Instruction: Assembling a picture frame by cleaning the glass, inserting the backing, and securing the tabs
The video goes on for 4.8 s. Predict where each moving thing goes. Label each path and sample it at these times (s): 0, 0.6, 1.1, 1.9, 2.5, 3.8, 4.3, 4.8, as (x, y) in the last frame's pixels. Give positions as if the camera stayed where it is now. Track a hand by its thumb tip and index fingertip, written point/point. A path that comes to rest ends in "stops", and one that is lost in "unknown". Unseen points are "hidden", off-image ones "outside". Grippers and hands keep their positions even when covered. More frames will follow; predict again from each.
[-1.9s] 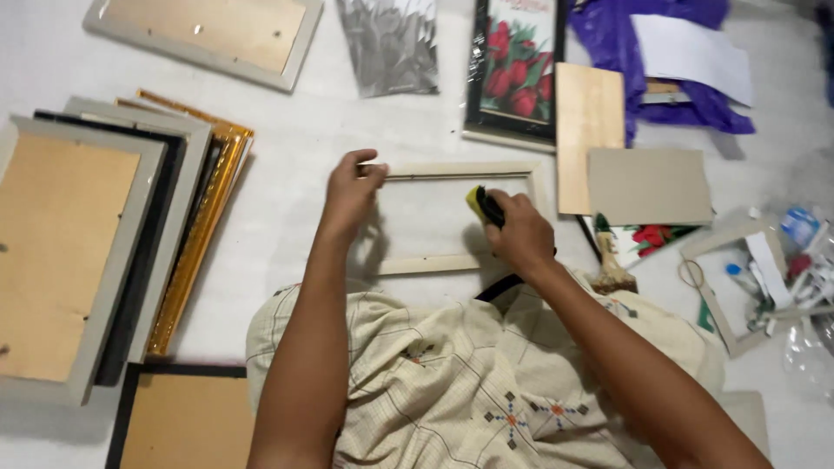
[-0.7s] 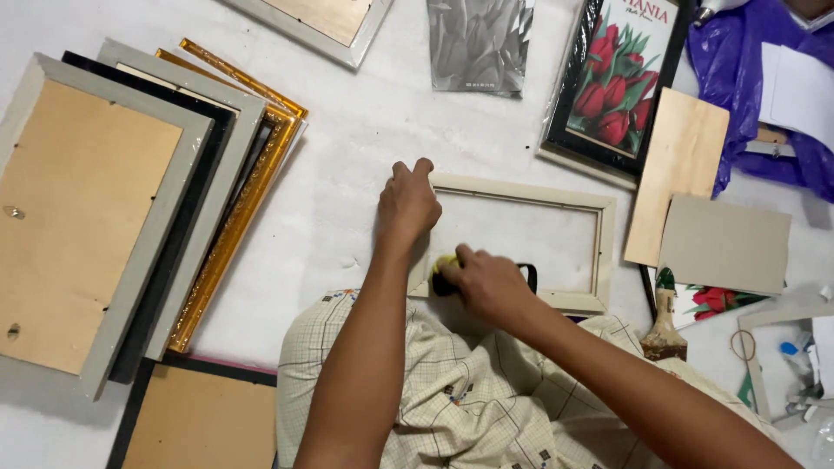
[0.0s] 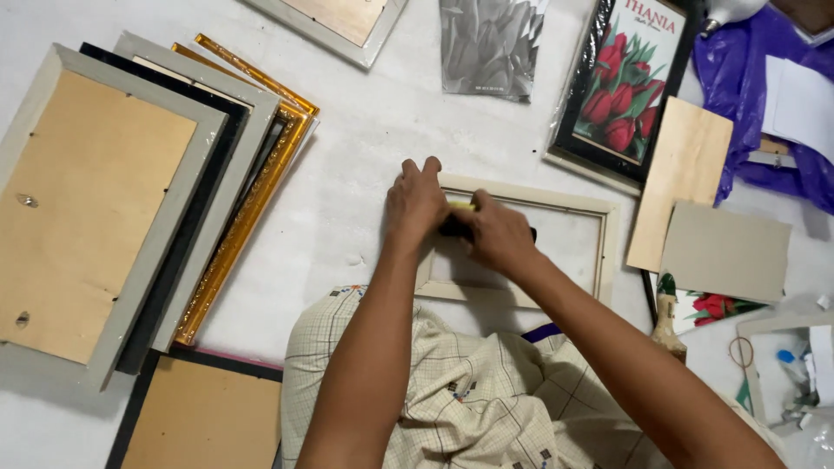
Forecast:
yellow and black cleaning cloth: (459, 219) (466, 207) (475, 274) (491, 260) (513, 214) (542, 275) (555, 237) (571, 237)
right hand: (466, 244)/(456, 216) (474, 217)/(466, 201) (482, 281)/(474, 266) (503, 271)/(490, 252) (522, 232)/(515, 209) (550, 288)/(541, 269) (566, 251)/(556, 227) (579, 253)/(579, 233)

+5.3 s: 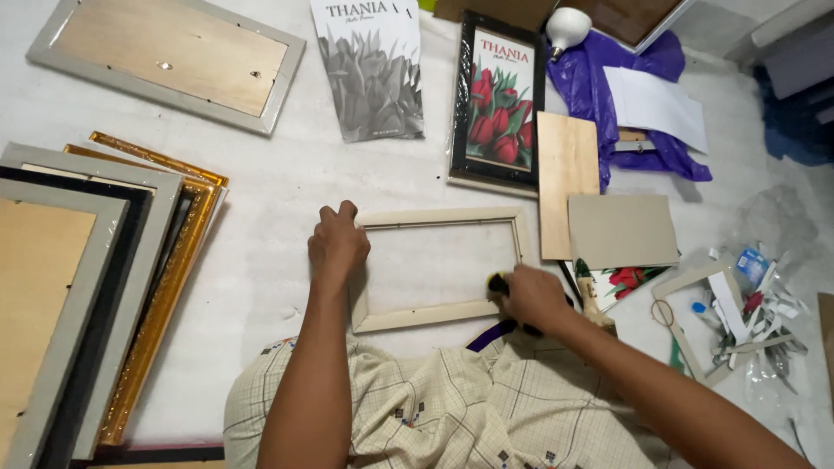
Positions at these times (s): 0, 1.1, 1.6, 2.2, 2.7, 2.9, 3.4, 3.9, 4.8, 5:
yellow and black cleaning cloth: (500, 287) (450, 241) (463, 239) (393, 249) (504, 252) (495, 250) (432, 282) (474, 279) (482, 273) (389, 293)
right hand: (505, 298)/(511, 288) (453, 255)/(458, 241) (471, 255)/(467, 238) (399, 261)/(398, 253) (514, 262)/(510, 247) (504, 267)/(504, 262) (439, 283)/(426, 277) (481, 279)/(476, 276) (490, 280)/(485, 275) (399, 302)/(387, 296)

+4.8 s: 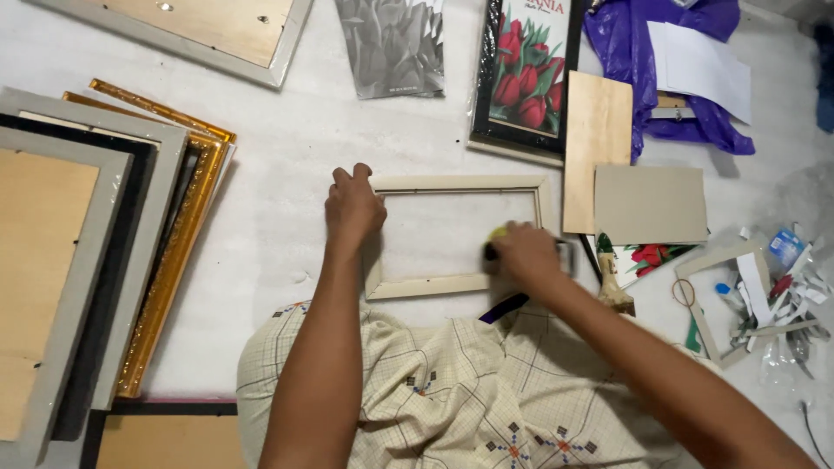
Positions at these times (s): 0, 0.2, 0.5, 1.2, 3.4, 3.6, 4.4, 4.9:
yellow and black cleaning cloth: (496, 246) (400, 263) (434, 256) (401, 231) (546, 286) (550, 291) (562, 271) (579, 303)
right hand: (505, 254)/(500, 249) (410, 273)/(398, 267) (440, 272)/(431, 256) (411, 242)/(404, 226) (533, 267)/(527, 247) (537, 268)/(529, 249) (552, 265)/(547, 237) (566, 277)/(561, 265)

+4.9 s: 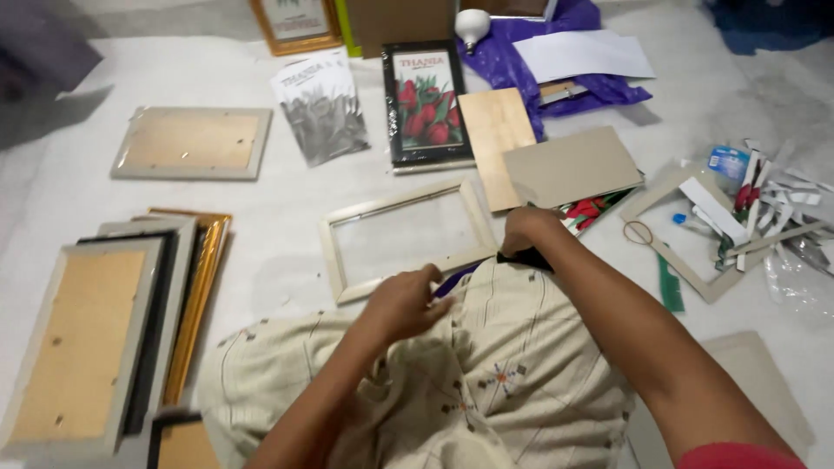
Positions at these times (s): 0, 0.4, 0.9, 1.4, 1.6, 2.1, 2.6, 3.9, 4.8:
gray cardboard sheet: (572, 168) (572, 168) (572, 168) (568, 167) (573, 171) (567, 163) (568, 163) (400, 174) (392, 236)
left hand: (448, 304)/(437, 286) (436, 284)/(433, 259) (455, 345)/(452, 330) (452, 336)/(450, 323) (455, 336)/(451, 320) (458, 334)/(453, 318) (460, 338)/(456, 326) (365, 221)/(362, 222) (323, 263)/(323, 267)
right hand: (511, 240)/(515, 234) (522, 200)/(540, 197) (520, 201)/(544, 202) (534, 198)/(564, 196) (550, 198)/(589, 203) (551, 196)/(591, 204) (546, 203)/(588, 200) (412, 211)/(418, 211) (457, 230)/(461, 225)

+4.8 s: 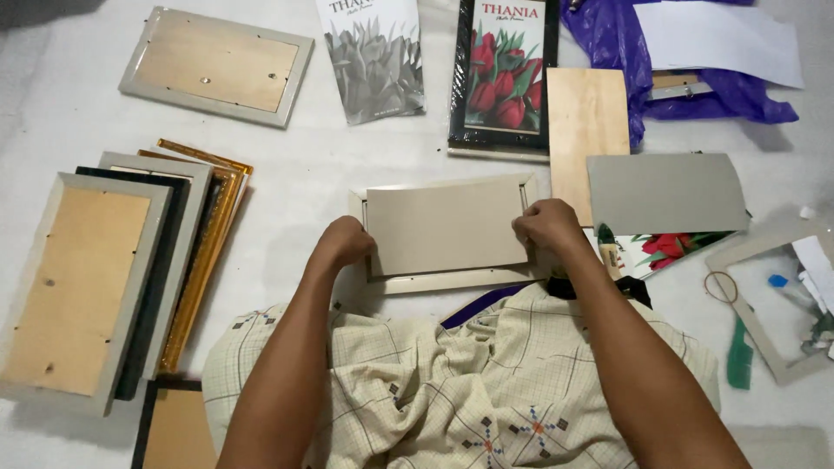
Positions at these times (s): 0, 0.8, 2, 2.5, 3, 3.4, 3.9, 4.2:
plywood backing board: (589, 141) (589, 141) (589, 141) (589, 141) (589, 141) (589, 147) (647, 106) (467, 132)
left hand: (365, 245)/(364, 247) (375, 240)/(338, 223) (416, 268)/(406, 214) (403, 274)/(399, 214) (406, 247)/(396, 207) (408, 242)/(395, 205) (408, 234)/(391, 197) (324, 164)/(364, 179)
right hand: (520, 231)/(524, 224) (513, 235)/(547, 214) (479, 245)/(475, 200) (476, 251)/(480, 213) (535, 205)/(561, 191) (555, 206)/(577, 194) (658, 180)/(660, 171) (552, 187)/(533, 171)

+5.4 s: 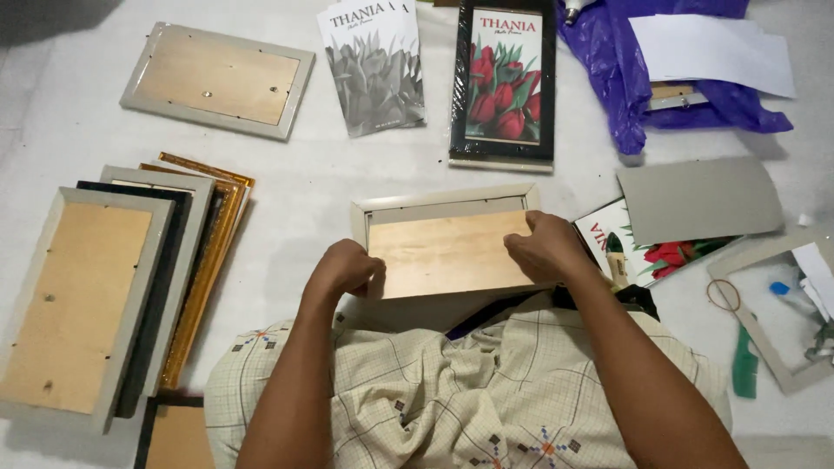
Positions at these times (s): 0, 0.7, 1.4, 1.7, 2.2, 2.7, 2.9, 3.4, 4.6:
beige picture frame with glass: (450, 240) (450, 240) (450, 240) (452, 245) (449, 235) (448, 222) stops
plywood backing board: (453, 253) (452, 250) (451, 248) (450, 243) (449, 233) (447, 220) stops
left hand: (375, 269)/(369, 281) (388, 267)/(373, 232) (388, 256)/(375, 227) (409, 285)/(395, 233) (404, 273)/(401, 237) (392, 261)/(392, 233) (395, 262)/(389, 228) stops
right hand: (511, 239)/(528, 220) (503, 244)/(521, 219) (497, 249)/(517, 218) (496, 254)/(516, 213) (511, 269)/(498, 227) (499, 264)/(493, 231) (501, 266)/(493, 231) (495, 263)/(490, 262) (491, 263)/(489, 261)

